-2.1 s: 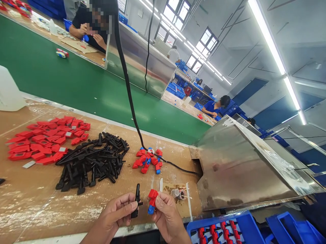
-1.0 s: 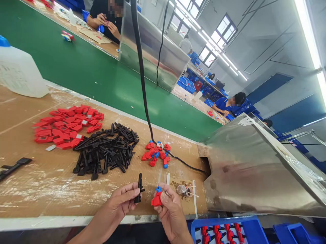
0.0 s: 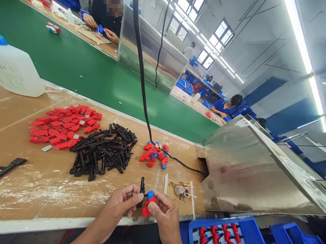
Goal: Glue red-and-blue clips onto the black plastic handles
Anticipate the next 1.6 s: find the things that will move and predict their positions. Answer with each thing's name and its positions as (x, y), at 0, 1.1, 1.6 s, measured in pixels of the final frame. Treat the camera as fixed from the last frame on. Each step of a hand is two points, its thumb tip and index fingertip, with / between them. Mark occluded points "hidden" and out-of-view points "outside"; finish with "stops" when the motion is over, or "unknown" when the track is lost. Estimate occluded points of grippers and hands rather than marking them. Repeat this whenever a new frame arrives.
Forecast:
right hand: (149, 204)/(144, 198) (147, 207)/(140, 212) (145, 210)/(139, 211)

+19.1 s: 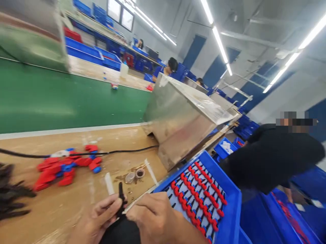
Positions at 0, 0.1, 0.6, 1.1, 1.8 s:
black plastic handle: (121, 199) (120, 199) (117, 200) (116, 198) (113, 203)
left hand: (122, 199)/(124, 199) (122, 200)/(124, 203) (121, 200)/(124, 202) (119, 198)/(120, 201) (115, 203)/(119, 202)
right hand: (130, 219)/(122, 220) (133, 214)/(124, 219) (134, 216)/(125, 224) (130, 222)/(114, 230) (135, 214)/(125, 220)

